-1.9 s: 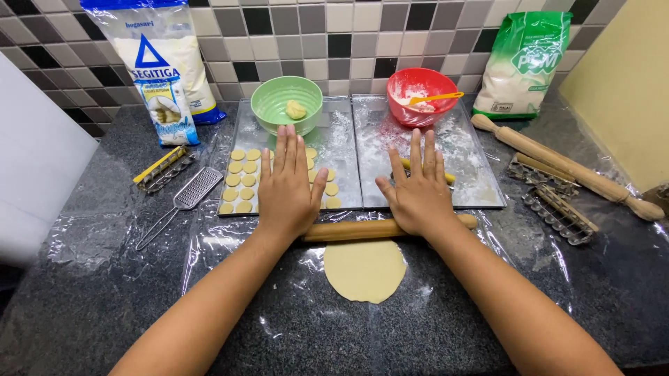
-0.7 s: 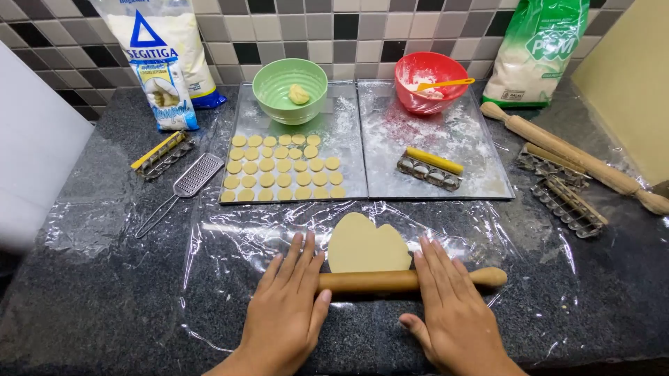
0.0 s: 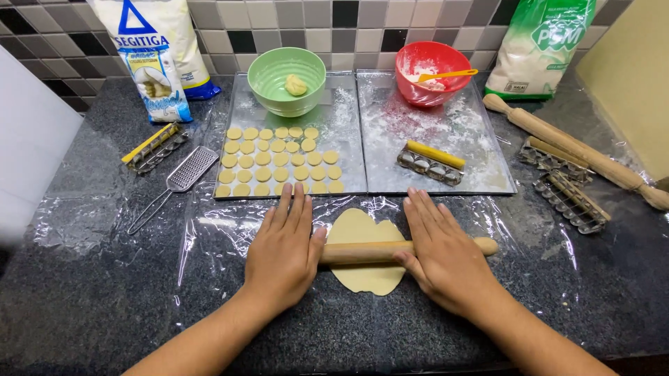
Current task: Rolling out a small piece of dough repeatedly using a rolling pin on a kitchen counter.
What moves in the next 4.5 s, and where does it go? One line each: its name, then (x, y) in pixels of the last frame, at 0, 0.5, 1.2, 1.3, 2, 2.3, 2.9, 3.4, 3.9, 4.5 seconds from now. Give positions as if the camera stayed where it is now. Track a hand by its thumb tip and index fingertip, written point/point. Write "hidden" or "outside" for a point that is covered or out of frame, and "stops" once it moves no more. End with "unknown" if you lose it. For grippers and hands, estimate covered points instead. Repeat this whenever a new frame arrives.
darker wooden rolling pin: (374, 252) (376, 282) (365, 206) (365, 203) (370, 272) (378, 305) (432, 267) (498, 234) (503, 233) (503, 233)
left hand: (324, 232)/(309, 196) (322, 296)/(307, 246) (318, 142)/(291, 116) (319, 137)/(296, 108) (327, 286)/(323, 239) (334, 373)/(326, 301) (311, 176)/(324, 182) (354, 217)/(349, 207) (362, 215)/(362, 209) (364, 263)/(366, 253)
right hand: (396, 253)/(405, 202) (400, 322)/(416, 256) (378, 152)/(397, 119) (372, 148)/(393, 110) (385, 294)/(403, 235) (398, 354)/(419, 296) (475, 294)/(477, 264) (520, 265)/(529, 228) (378, 241)/(370, 190) (393, 229)/(368, 229)

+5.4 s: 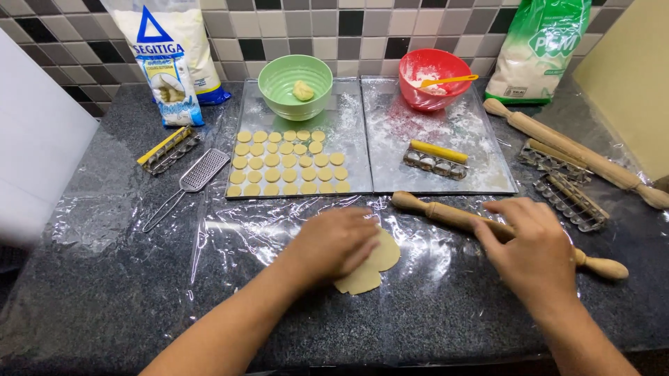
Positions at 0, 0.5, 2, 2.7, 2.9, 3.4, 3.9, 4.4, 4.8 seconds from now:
darker wooden rolling pin: (500, 233) (499, 233) (381, 278) (380, 281) (388, 304) (378, 254) (379, 275) (366, 219) (367, 229)
flat sheet of dough: (366, 261) (362, 248) (360, 256) (360, 259) (358, 259) (355, 263) (360, 261) (356, 263) (357, 258)
left hand: (376, 243)/(382, 234) (402, 296)/(420, 256) (356, 281)/(339, 236) (351, 291)/(335, 245) (359, 345)/(346, 285) (340, 224)/(312, 197) (353, 274)/(330, 229) (321, 158)/(298, 122) (326, 174)/(301, 139)
right hand: (475, 222)/(485, 207) (490, 247)/(498, 227) (398, 276)/(401, 223) (400, 282)/(402, 229) (406, 326)/(417, 261) (379, 221)/(390, 176) (394, 275)/(402, 215) (375, 152)/(405, 110) (378, 175)/(400, 131)

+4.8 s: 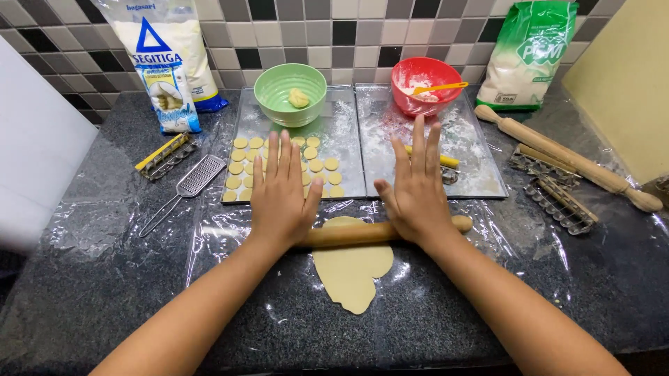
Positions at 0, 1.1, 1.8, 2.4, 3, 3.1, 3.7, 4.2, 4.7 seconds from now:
darker wooden rolling pin: (362, 233) (497, 232) (500, 229) (500, 229) (500, 229) (500, 229) (500, 229) (501, 234) (386, 253)
flat sheet of dough: (352, 262) (354, 263) (355, 268) (376, 257) (365, 255) (365, 256) (369, 249) (370, 250) (375, 248)
left hand: (321, 180)/(297, 145) (346, 225)/(343, 211) (357, 232)/(360, 230) (361, 249)/(355, 220) (358, 243)/(340, 214) (361, 250)/(356, 231) (343, 227)/(340, 184) (359, 272)/(358, 240) (371, 252)/(350, 213)
right hand: (372, 180)/(393, 137) (531, 257)/(534, 235) (372, 272)/(371, 222) (381, 250)/(386, 250) (388, 255)/(378, 212) (390, 255)/(386, 241) (401, 213)/(404, 193) (508, 252)/(510, 232) (394, 267)/(393, 245)

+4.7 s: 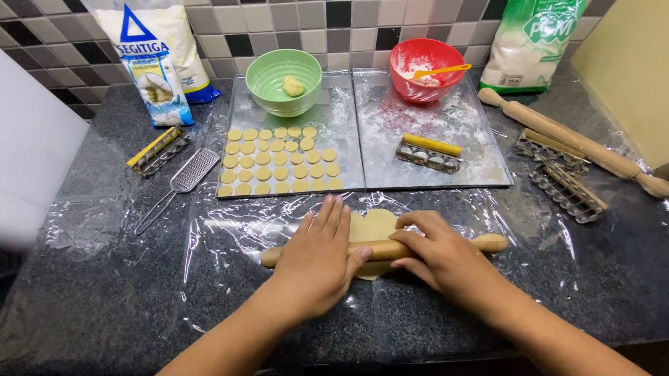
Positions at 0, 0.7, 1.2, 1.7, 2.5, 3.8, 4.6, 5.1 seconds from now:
darker wooden rolling pin: (385, 250) (375, 212) (376, 219) (378, 240) (385, 279) (383, 276) (369, 208) (367, 200)
left hand: (370, 248)/(349, 208) (347, 177)/(321, 151) (345, 189)/(321, 161) (341, 230)/(322, 199) (353, 324)/(325, 262) (341, 301)/(331, 248) (328, 158)/(300, 137) (325, 145)/(300, 113)
right hand: (394, 263)/(393, 240) (372, 170)/(385, 134) (372, 187)/(387, 148) (386, 230)/(402, 184) (396, 320)/(419, 248) (411, 294)/(429, 239) (376, 148)/(400, 110) (380, 131)/(395, 110)

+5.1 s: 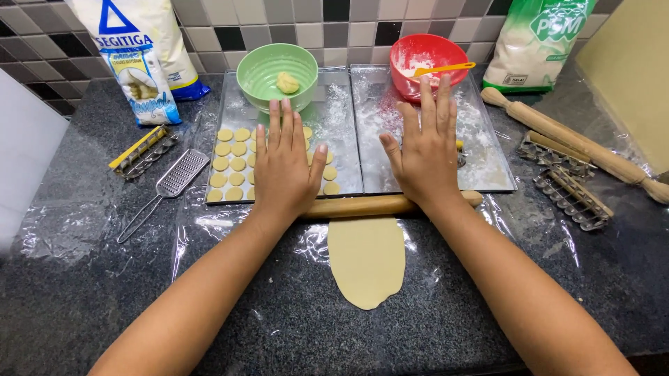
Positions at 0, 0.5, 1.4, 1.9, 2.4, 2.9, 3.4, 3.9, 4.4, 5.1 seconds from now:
darker wooden rolling pin: (368, 206) (381, 268) (370, 207) (382, 258) (463, 236) (512, 240) stops
flat sheet of dough: (366, 258) (372, 273) (366, 258) (368, 259) (369, 257) (370, 255) (366, 240) (374, 238) (373, 266) (372, 265)
left hand: (323, 145)/(297, 111) (334, 281)/(316, 226) (331, 158)/(301, 131) (344, 273)/(317, 217) (371, 319)/(367, 280) (374, 300)/(367, 297) (383, 305)/(372, 242) (372, 247)/(368, 242) (368, 236)/(368, 204) (335, 202)/(331, 216)
right hand: (382, 132)/(397, 109) (404, 263)/(420, 206) (371, 156)/(390, 120) (398, 271)/(409, 209) (501, 263)/(504, 239) (498, 280)/(510, 242) (383, 261)/(370, 252) (398, 216)/(391, 196) (467, 249)/(482, 222) (386, 250)/(382, 225)

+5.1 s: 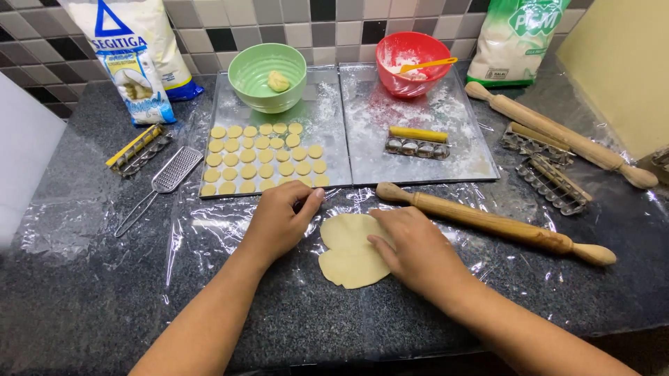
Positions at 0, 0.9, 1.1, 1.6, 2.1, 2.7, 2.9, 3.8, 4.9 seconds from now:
flat sheet of dough: (358, 250) (354, 229) (356, 241) (363, 262) (362, 263) (349, 254) (352, 248) (354, 248) (353, 237)
left hand: (323, 192)/(319, 206) (323, 202)/(343, 210) (342, 221)/(350, 217) (341, 240)/(334, 216) (342, 239)/(345, 220) (336, 215)/(344, 202) (343, 223)/(349, 208) (344, 237)/(341, 212) (352, 257)/(348, 215)
right hand: (372, 237)/(369, 214) (372, 209)/(368, 201) (382, 235)/(382, 219) (405, 260)/(409, 234) (376, 229)/(364, 204) (371, 232)/(364, 227) (379, 204)/(376, 195) (369, 234)/(371, 215) (423, 199)/(431, 186)

